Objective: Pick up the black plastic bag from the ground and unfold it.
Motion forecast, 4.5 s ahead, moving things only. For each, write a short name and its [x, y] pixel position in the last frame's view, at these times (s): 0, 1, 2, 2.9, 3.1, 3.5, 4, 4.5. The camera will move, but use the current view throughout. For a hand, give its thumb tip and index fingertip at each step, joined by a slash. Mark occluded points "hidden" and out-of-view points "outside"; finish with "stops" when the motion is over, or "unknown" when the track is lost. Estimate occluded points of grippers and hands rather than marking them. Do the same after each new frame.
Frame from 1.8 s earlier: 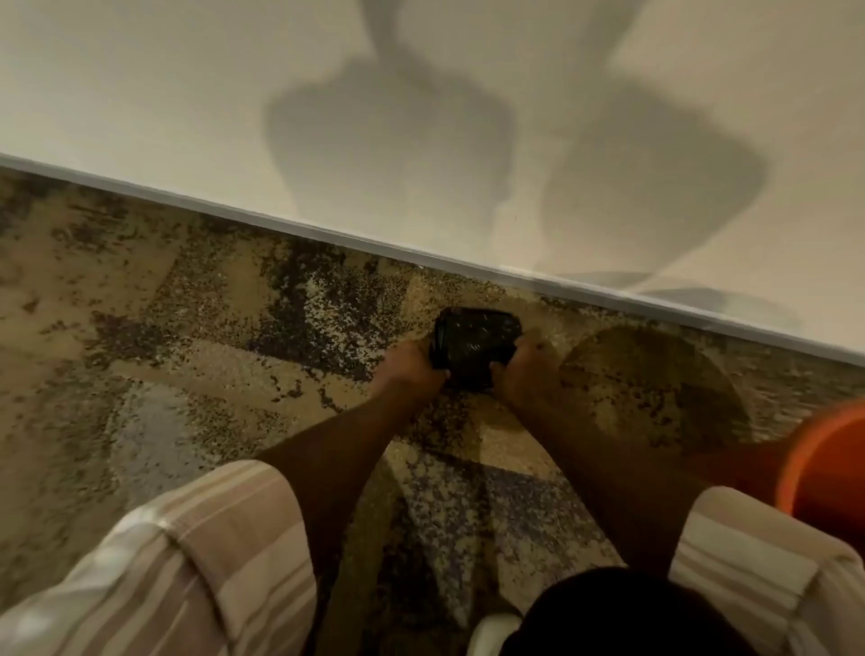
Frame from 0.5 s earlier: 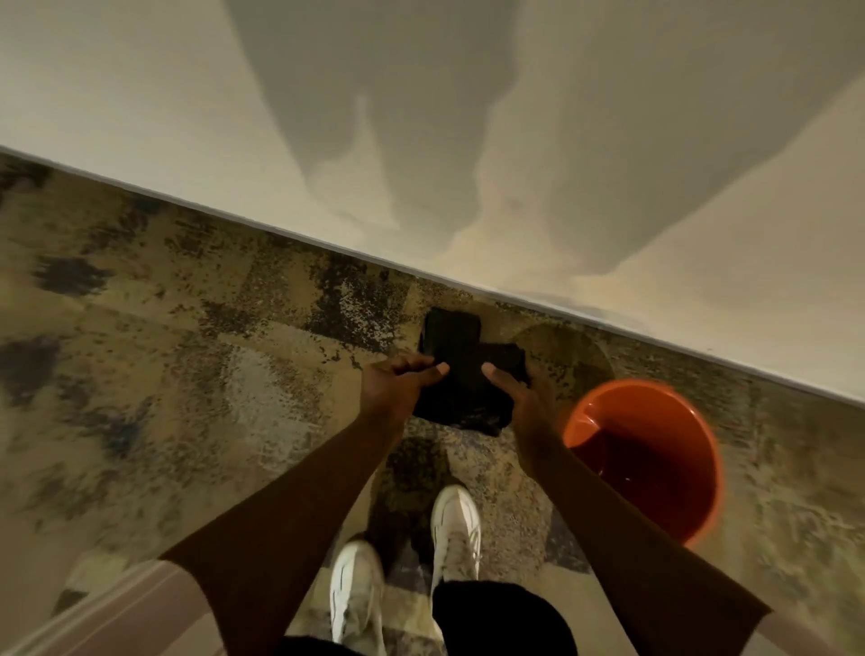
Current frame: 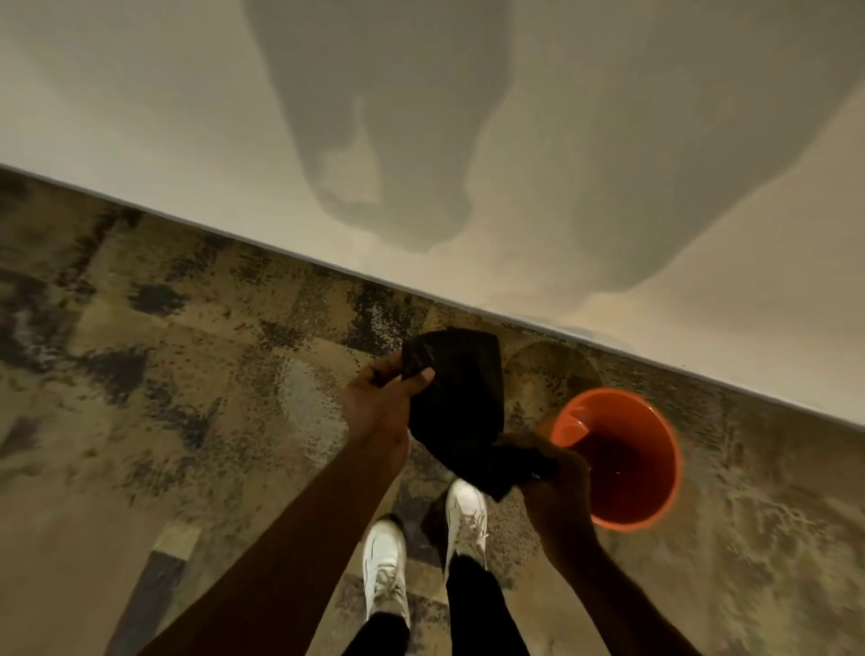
black plastic bag: [462, 406] outside hidden hidden outside hidden outside hidden
left hand: [431, 380]/[414, 363] [327, 434]/[412, 479] outside unknown
right hand: [503, 460]/[497, 446] outside unknown

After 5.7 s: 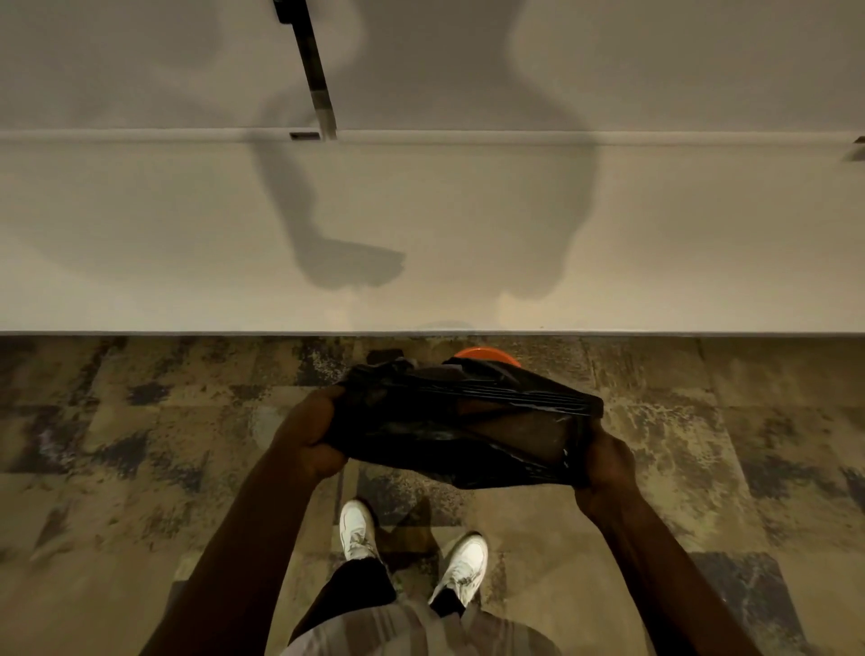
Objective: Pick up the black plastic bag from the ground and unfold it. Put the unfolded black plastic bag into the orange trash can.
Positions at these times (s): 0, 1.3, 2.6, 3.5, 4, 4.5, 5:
black plastic bag: [462, 423] [478, 323] [470, 441] [496, 448] [468, 440] [457, 375] [473, 360]
left hand: [353, 392]/[377, 393] [355, 378]/[374, 391] [367, 420]/[375, 426] [391, 398]/[389, 424] [372, 385]/[383, 406] [370, 322]/[382, 340] [402, 319]/[415, 328]
right hand: [579, 417]/[567, 429] [529, 403]/[536, 391] [566, 438]/[549, 430] [587, 436]/[584, 436] [573, 442]/[561, 439] [556, 375]/[562, 399] [557, 357]/[564, 377]

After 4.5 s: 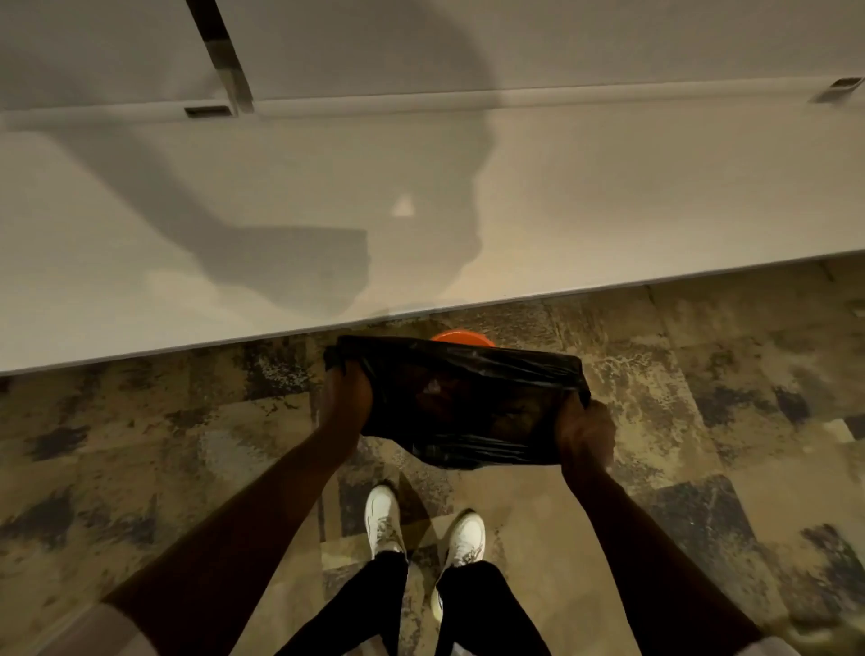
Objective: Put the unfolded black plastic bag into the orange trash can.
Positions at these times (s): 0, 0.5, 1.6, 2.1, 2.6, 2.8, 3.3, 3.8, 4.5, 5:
black plastic bag: [459, 402] [466, 370] [460, 397] [458, 395] [457, 401] [459, 396] [461, 387] [462, 383] stops
left hand: [346, 356]/[360, 369] [377, 335]/[395, 343] [403, 385]/[408, 389] [403, 382]/[414, 389] [399, 387]/[406, 396] [401, 375]/[411, 391] [406, 359]/[406, 359] [424, 343]/[426, 340] [438, 333]/[431, 336] [435, 338]/[429, 337]
right hand: [573, 387]/[576, 407] [559, 355]/[564, 372] [512, 403]/[512, 405] [515, 391]/[507, 404] [514, 410]/[509, 421] [517, 398]/[508, 408] [514, 374]/[511, 373] [510, 366]/[509, 360] [499, 350]/[503, 354] [497, 346]/[503, 349]

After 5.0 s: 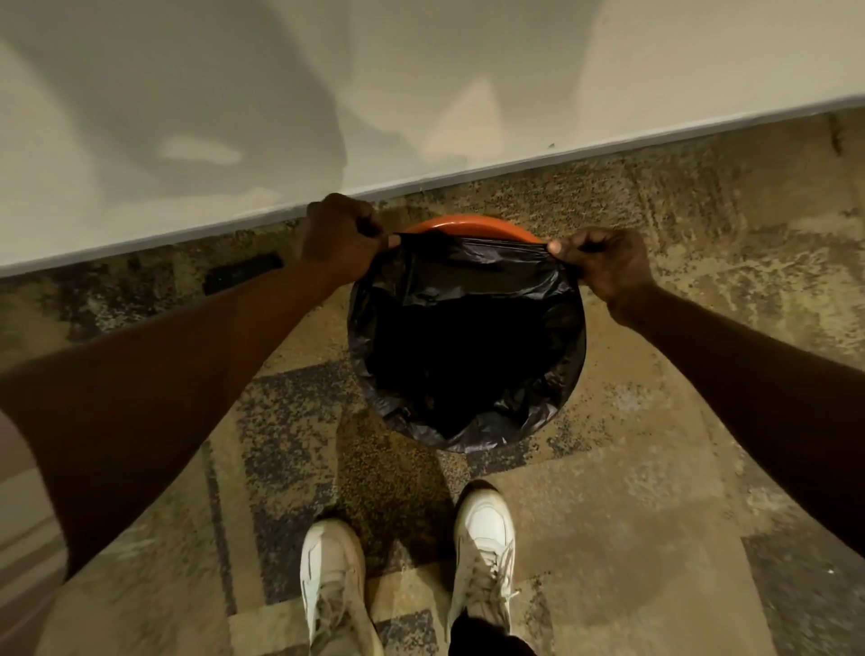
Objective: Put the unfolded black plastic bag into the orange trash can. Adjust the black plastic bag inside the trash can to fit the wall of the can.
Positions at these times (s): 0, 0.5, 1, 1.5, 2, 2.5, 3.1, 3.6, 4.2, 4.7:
left hand: [395, 239]/[380, 239] [395, 224]/[381, 229] [404, 218]/[396, 226] [404, 215]/[397, 230] [399, 226]/[394, 237] [381, 236]/[378, 245] [361, 277]/[359, 288] [340, 306]/[349, 304] [369, 284]/[355, 322] [372, 304]/[367, 317]
right hand: [550, 252]/[567, 258] [544, 234]/[551, 247] [542, 235]/[551, 245] [541, 239]/[530, 253] [538, 251]/[524, 262] [534, 248]/[529, 263] [554, 257]/[555, 264] [552, 270]/[548, 277] [565, 278]/[555, 286] [576, 288]/[550, 295]

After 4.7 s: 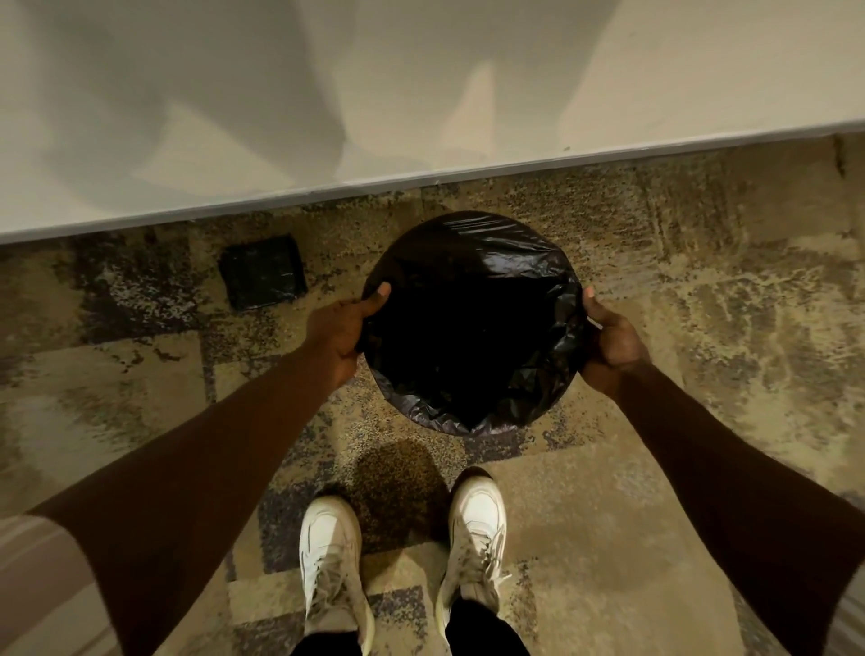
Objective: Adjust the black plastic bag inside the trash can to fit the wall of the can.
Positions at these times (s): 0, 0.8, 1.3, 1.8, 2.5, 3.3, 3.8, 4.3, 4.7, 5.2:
left hand: [391, 291]/[384, 303] [403, 359]/[401, 370] [474, 393]/[445, 352] [485, 417]/[440, 361] [490, 454]/[458, 398] [449, 370]/[407, 327] [396, 337]/[371, 325] [378, 336]/[378, 345] [373, 339]/[375, 347] [381, 341]/[366, 324]
right hand: [585, 288]/[559, 294] [541, 374]/[541, 363] [486, 383]/[501, 335] [482, 358]/[500, 335] [437, 304]/[448, 271] [490, 339]/[518, 304] [565, 330]/[577, 324] [562, 370]/[563, 368] [561, 366]/[551, 359] [564, 352]/[576, 334]

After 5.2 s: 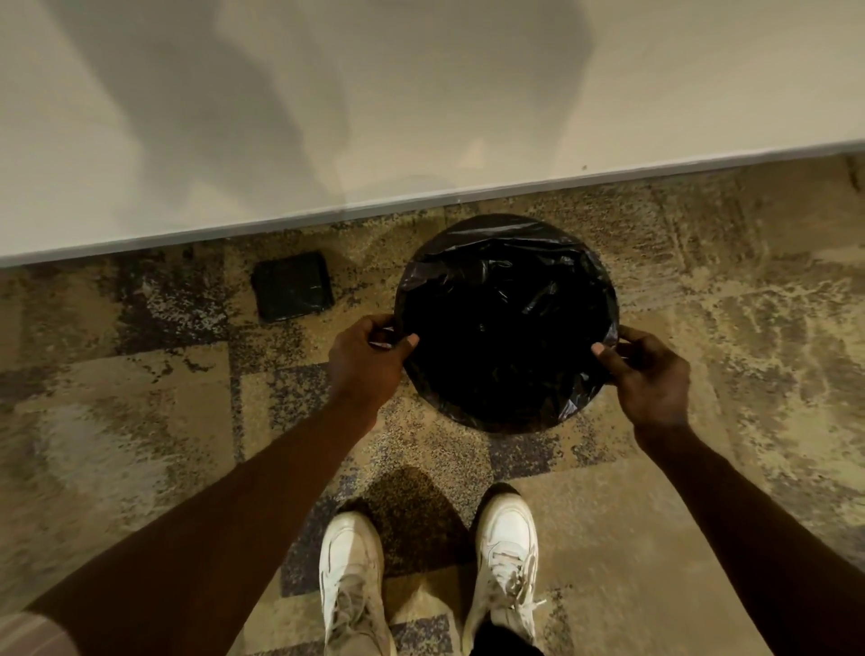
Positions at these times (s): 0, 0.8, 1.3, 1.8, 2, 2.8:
black plastic bag: [507, 322] [437, 242] [422, 224] [433, 220] [431, 216] [428, 213]
orange trash can: [507, 323] [437, 244] [422, 226] [433, 221] [432, 217] [428, 214]
left hand: [413, 336]/[398, 321] [335, 276]/[322, 266] [330, 255]/[319, 244] [344, 242]/[334, 234] [346, 235]/[333, 228] [349, 232]/[330, 275]
right hand: [597, 347]/[608, 330] [543, 251]/[554, 229] [516, 227]/[527, 205] [521, 224]/[534, 206] [520, 218]/[532, 201] [520, 228]/[546, 203]

